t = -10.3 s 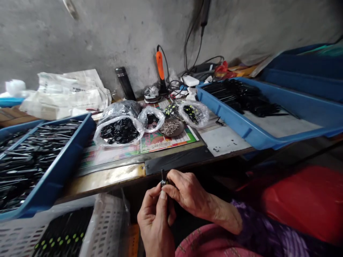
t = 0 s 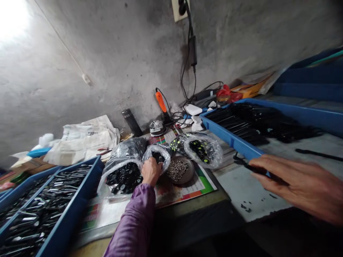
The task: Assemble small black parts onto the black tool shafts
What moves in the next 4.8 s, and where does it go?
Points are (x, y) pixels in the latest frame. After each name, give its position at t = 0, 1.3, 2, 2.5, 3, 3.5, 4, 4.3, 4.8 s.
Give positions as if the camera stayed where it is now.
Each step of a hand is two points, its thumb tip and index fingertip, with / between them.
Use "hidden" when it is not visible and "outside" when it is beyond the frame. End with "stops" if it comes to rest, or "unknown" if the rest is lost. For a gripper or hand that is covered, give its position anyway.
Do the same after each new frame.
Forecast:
black tool shaft: (260, 171) (220, 199) outside outside outside outside outside outside outside
small black plastic insert: hidden (154, 170) (169, 242) (177, 252) (174, 249) (173, 250) outside outside outside
left hand: (160, 163)/(155, 164) (164, 174)/(163, 176) outside/(181, 250) outside/(187, 256) outside outside/(183, 253) outside outside outside
right hand: (257, 177)/(244, 165) (226, 219)/(223, 218) outside outside outside outside outside outside outside

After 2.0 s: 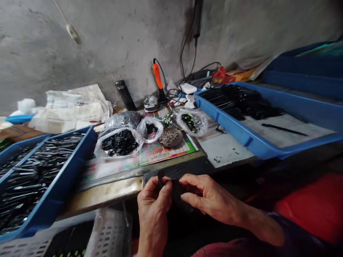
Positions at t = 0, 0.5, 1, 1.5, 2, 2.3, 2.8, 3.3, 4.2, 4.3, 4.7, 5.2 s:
black tool shaft: (177, 188) (178, 196) (178, 200) (178, 202) (177, 201) (177, 204) (177, 203) (178, 205) (177, 204) (175, 200) (156, 197) (142, 203)
small black plastic insert: (161, 176) (165, 182) (163, 182) (162, 184) (167, 196) (174, 197) (175, 195) (176, 196) (178, 198) (175, 194) hidden hidden
left hand: (171, 182)/(169, 182) (175, 189)/(172, 186) (174, 190)/(172, 190) (171, 191)/(169, 187) (170, 201)/(172, 204) (176, 203)/(180, 204) (178, 200)/(182, 206) (180, 201)/(183, 207) (181, 203)/(184, 212) (178, 201)/(182, 209) (157, 197)/(164, 203) (141, 204)/(149, 209)
right hand: (183, 197)/(181, 197) (182, 206)/(182, 206) (181, 209)/(185, 211) (180, 211)/(185, 212) (178, 210)/(175, 201) (178, 212)/(173, 199) (177, 212)/(170, 196) (179, 204)/(173, 200) (174, 199)/(180, 202) (171, 196)/(177, 200) (152, 179)/(154, 183) (130, 150)/(126, 151)

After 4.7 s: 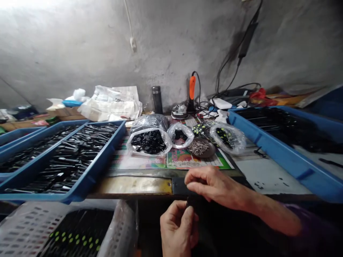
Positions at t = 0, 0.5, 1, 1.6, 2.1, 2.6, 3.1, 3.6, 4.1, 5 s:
black tool shaft: (189, 205) (171, 207) (165, 208) (194, 219) (213, 227) (221, 232) (221, 238) (221, 237) (218, 232) hidden
flat black plastic piece: hidden hidden (160, 150) (206, 200) (220, 210) (225, 220) (223, 231) (220, 229) (218, 221) hidden
left hand: (194, 205)/(195, 215) (173, 207)/(175, 216) (167, 208)/(170, 215) (200, 219)/(197, 229) (223, 230)/(217, 240) (228, 235)/(224, 242) (227, 239)/(224, 247) (227, 238)/(222, 252) (224, 232)/(219, 245) unknown
right hand: (187, 185)/(189, 190) (158, 150)/(153, 150) (160, 152)/(158, 151) (206, 193)/(199, 196) (221, 201)/(222, 209) (221, 209)/(226, 217) (216, 218)/(221, 228) (213, 217)/(219, 225) (212, 213)/(215, 223) (205, 158)/(203, 152)

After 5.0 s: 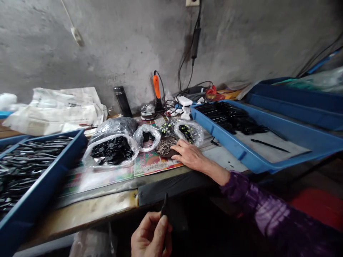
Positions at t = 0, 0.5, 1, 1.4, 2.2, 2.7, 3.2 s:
right hand: (173, 157)/(171, 150) (174, 155)/(171, 154) (175, 153)/(175, 156) (172, 181)/(175, 185) (169, 210)/(174, 213) (166, 211)/(173, 216) (167, 210)/(172, 216)

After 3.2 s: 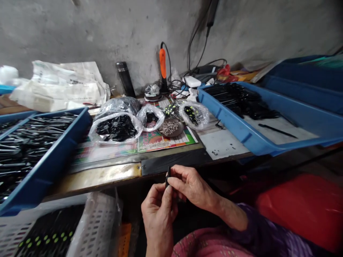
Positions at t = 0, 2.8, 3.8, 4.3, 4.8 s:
black tool shaft: (168, 181) (176, 172) (176, 183) stops
flat black plastic piece: (169, 171) (176, 165) (176, 173) stops
left hand: (175, 185)/(173, 191) (180, 176)/(174, 176) (178, 188)/(176, 187) (177, 190)/(175, 190) (177, 191)/(175, 190)
right hand: (168, 179)/(172, 185) (193, 138)/(193, 140) (178, 186)/(181, 182) (176, 190)/(182, 171) (178, 190)/(181, 171)

